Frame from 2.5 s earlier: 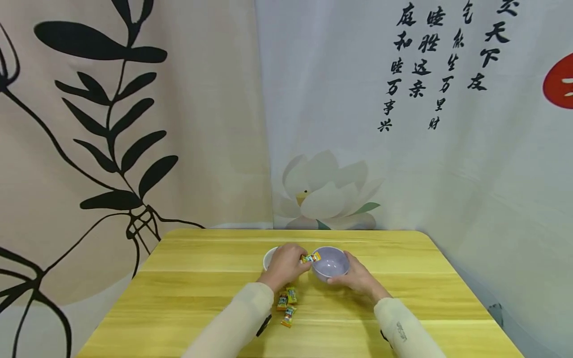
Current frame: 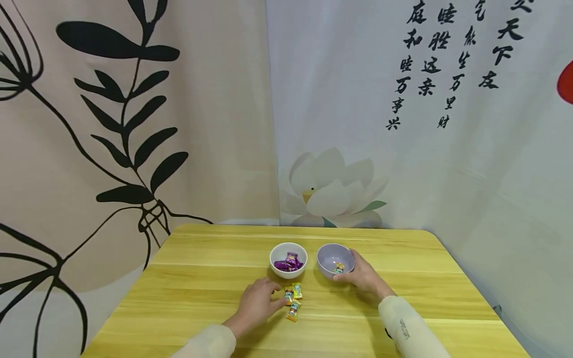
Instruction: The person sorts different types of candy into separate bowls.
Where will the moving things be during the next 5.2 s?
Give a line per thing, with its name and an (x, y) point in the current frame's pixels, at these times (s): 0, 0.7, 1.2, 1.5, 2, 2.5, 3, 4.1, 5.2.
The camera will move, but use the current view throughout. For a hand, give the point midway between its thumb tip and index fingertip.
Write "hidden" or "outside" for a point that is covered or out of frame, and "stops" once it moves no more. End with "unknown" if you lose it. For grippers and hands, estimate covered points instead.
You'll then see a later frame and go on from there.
yellow wrapped candy: (288, 295) (287, 294) (286, 295) (284, 296) (286, 292) (300, 283) (312, 263) (330, 265) (330, 265)
left hand: (279, 296) (279, 297) (280, 298) (277, 298) (283, 294) (293, 287) (304, 268) (327, 250) (293, 296)

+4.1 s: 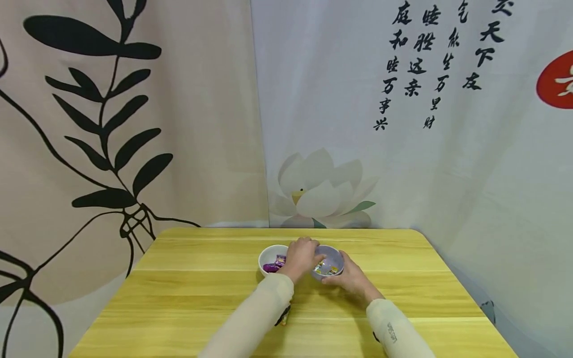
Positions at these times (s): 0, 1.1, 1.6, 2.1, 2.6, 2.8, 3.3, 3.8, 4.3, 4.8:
yellow wrapped candy: (286, 316) (286, 316) (283, 311) (285, 311) (285, 307) (287, 303) (296, 286) (308, 265) (320, 252) (322, 265)
left hand: (317, 251) (282, 300) (279, 319) (274, 315) (275, 312) (277, 308) (288, 290) (300, 270) (311, 258) (311, 254)

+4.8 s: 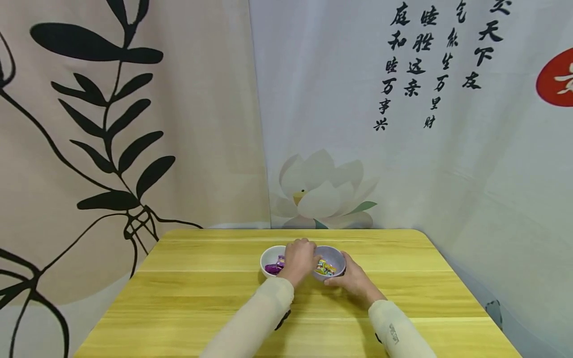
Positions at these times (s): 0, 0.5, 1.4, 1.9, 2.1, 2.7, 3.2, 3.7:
yellow wrapped candy: (288, 295) (288, 295) (288, 295) (288, 295) (290, 293) (300, 298) (302, 301) (310, 288)
left hand: (312, 255) (305, 262) (280, 306) (284, 303) (283, 301) (290, 304) (290, 308) (298, 294)

